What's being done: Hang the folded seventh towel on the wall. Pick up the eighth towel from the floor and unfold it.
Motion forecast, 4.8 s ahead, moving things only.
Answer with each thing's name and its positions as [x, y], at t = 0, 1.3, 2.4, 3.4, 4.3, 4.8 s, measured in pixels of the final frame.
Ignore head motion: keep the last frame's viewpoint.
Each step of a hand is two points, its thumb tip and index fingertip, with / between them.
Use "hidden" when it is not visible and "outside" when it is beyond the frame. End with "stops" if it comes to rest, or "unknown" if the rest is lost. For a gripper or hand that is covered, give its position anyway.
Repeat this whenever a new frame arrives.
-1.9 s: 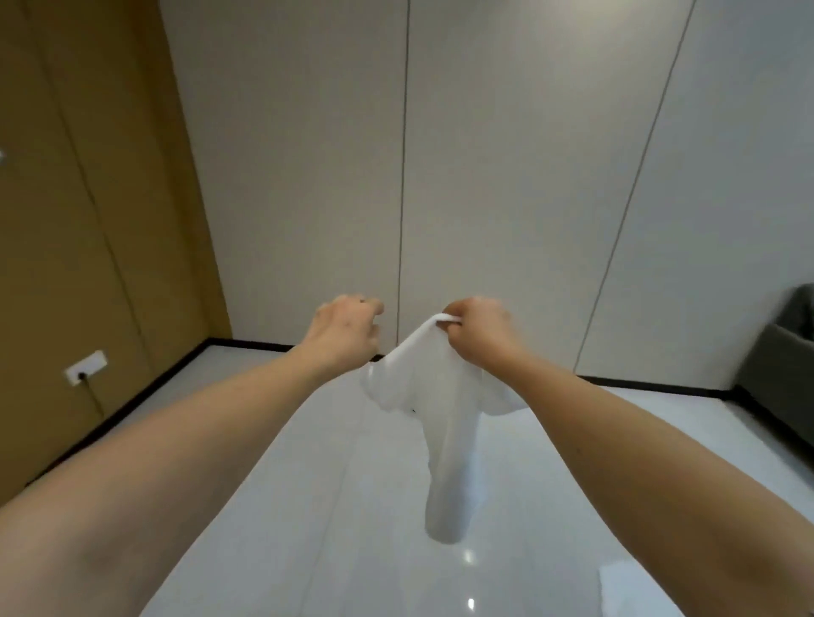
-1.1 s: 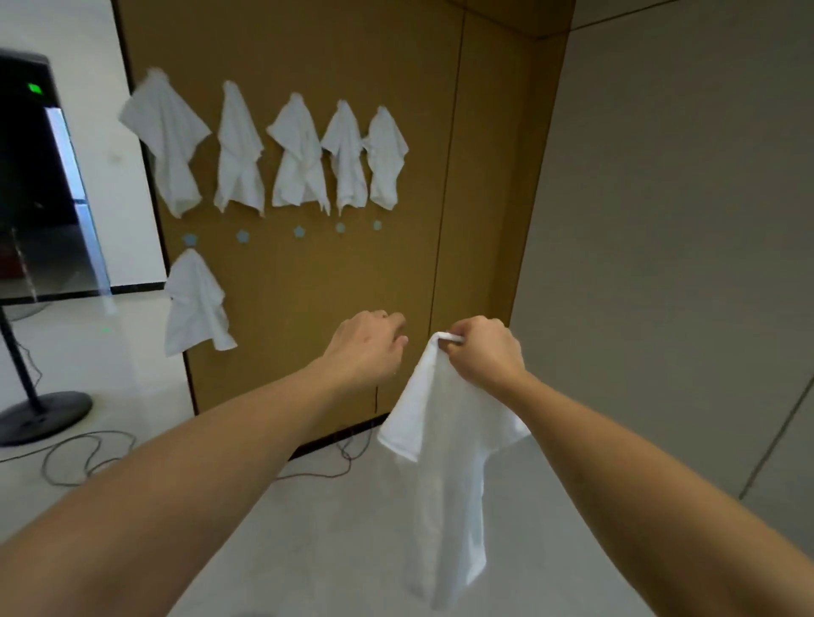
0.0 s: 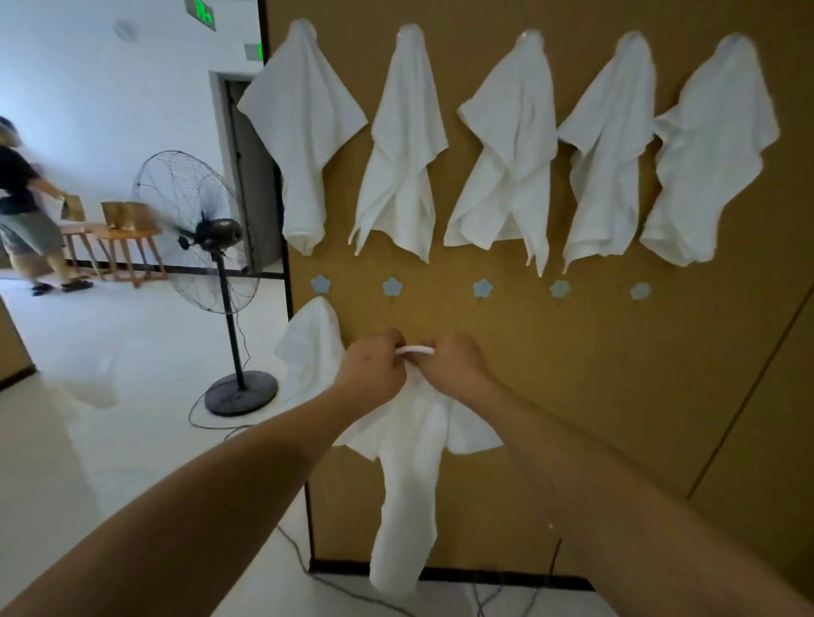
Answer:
white towel: [411, 452] [388, 356] [364, 389] hidden hidden hidden
left hand: [392, 353]/[399, 356] [387, 328]/[382, 323] [554, 588]/[584, 588] unknown
right hand: [404, 350]/[415, 370] [393, 325]/[400, 312] outside unknown

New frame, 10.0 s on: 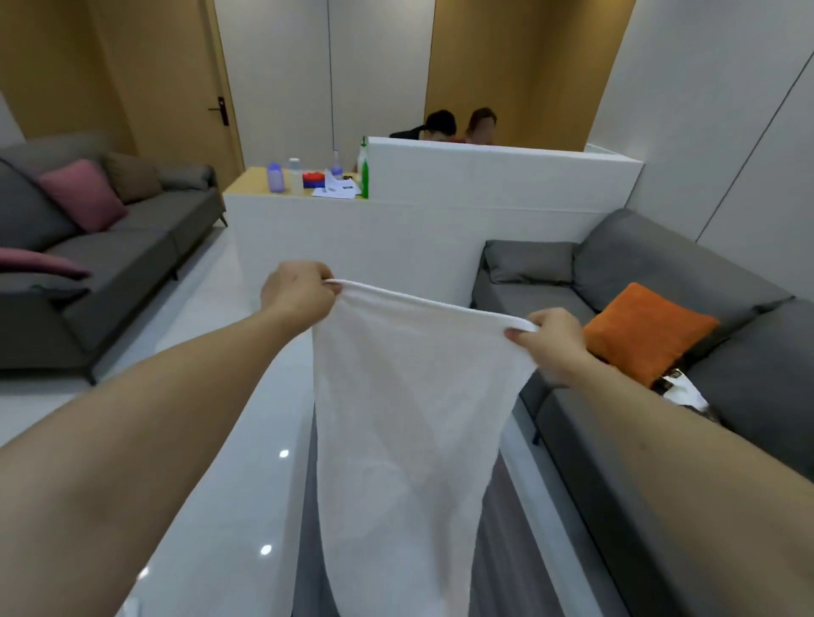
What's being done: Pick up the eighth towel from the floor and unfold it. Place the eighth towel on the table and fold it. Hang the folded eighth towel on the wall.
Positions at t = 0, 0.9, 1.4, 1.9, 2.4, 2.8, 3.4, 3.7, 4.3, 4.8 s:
white towel: [407, 439] [430, 540] outside outside outside outside outside outside hidden hidden
left hand: [334, 280]/[330, 287] [315, 583]/[323, 583] outside outside [312, 611]/[300, 605] outside outside outside unknown
right hand: [506, 332]/[522, 347] [573, 563]/[540, 549] outside outside [461, 546]/[464, 533] outside outside outside unknown

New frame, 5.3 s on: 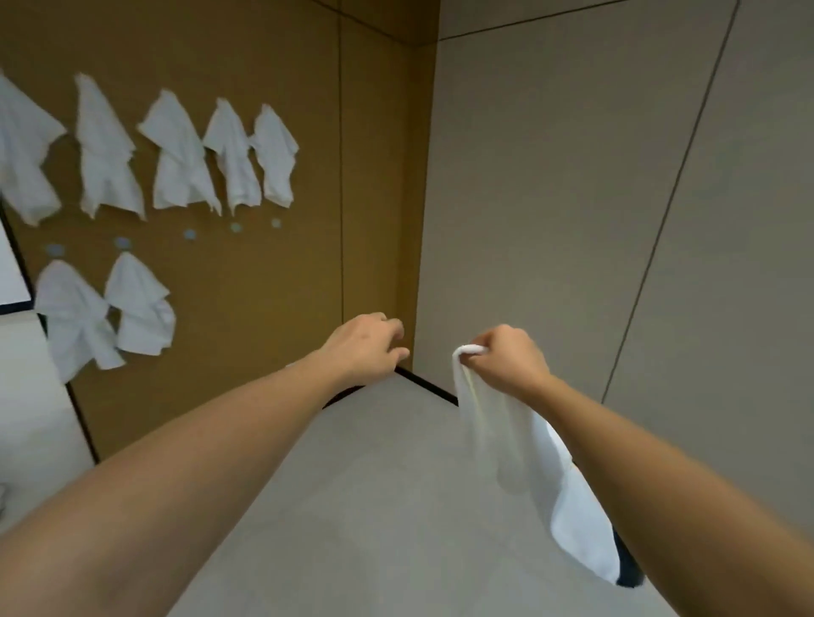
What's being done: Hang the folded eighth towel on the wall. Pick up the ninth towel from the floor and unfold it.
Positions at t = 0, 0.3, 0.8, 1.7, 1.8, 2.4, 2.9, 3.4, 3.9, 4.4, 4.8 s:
white towel: [534, 464] [400, 362] [280, 292] [224, 253] [219, 256] [207, 262] [205, 267] [198, 264] [192, 260] hidden hidden
left hand: [409, 347]/[400, 338] [334, 317]/[329, 307] [269, 279]/[270, 280] [186, 243]/[199, 240] [180, 242]/[196, 241] [194, 260]/[190, 251] [193, 263]/[192, 264] [194, 257]/[196, 251] [282, 270]/[290, 269] [431, 346]/[444, 338] [540, 465]/[563, 463]
right hand: [477, 358]/[493, 366] [371, 312]/[379, 322] [270, 276]/[286, 280] [230, 242]/[229, 234] [225, 244]/[217, 237] [198, 260]/[198, 253] [204, 265]/[203, 258] [214, 271]/[220, 262] [295, 280]/[307, 270] [435, 365]/[458, 358] [538, 495]/[576, 506]

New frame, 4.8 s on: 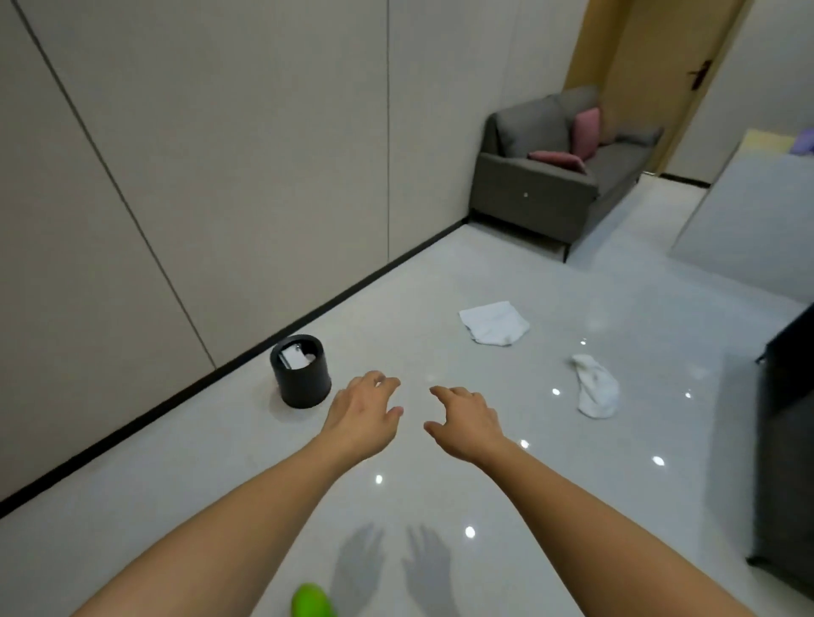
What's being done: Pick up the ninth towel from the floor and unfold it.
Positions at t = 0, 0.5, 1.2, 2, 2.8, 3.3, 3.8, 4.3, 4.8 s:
white towel: [493, 323] [493, 323] [493, 323] [493, 323] [492, 297] [562, 240] [712, 256] outside outside
left hand: [399, 402]/[395, 374] [450, 298]/[449, 286] [483, 252]/[479, 250] [466, 324]/[464, 325] [483, 290]/[483, 291] [598, 199]/[598, 200] [787, 189]/[778, 196] outside outside
right hand: [425, 420]/[434, 385] [471, 316]/[483, 305] [499, 269]/[504, 271] [474, 332]/[478, 335] [504, 291]/[502, 293] [612, 191]/[608, 191] [787, 213]/[778, 219] outside outside

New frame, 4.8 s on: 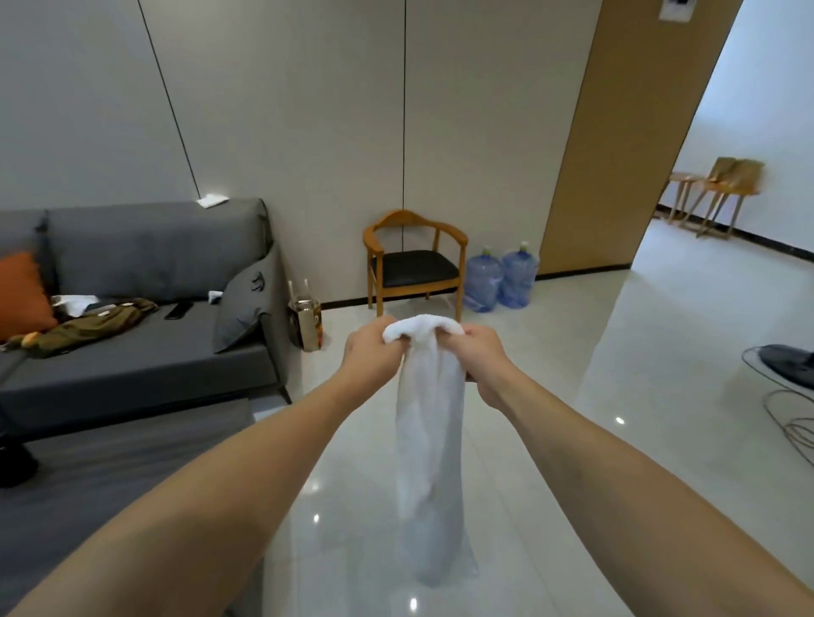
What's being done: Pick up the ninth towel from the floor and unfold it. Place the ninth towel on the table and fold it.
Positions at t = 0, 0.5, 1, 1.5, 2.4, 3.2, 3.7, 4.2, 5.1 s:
white towel: [430, 445] [386, 328] [248, 334] outside [126, 425] outside outside [14, 429] [102, 488]
left hand: [405, 332]/[410, 334] [382, 281]/[375, 270] [172, 303]/[171, 311] outside [74, 467]/[74, 473] outside outside outside outside/[0, 563]
right hand: [430, 328]/[432, 335] [367, 255]/[374, 262] [216, 229]/[223, 241] outside [128, 347]/[127, 350] outside outside [88, 352]/[96, 353] [71, 426]/[78, 430]

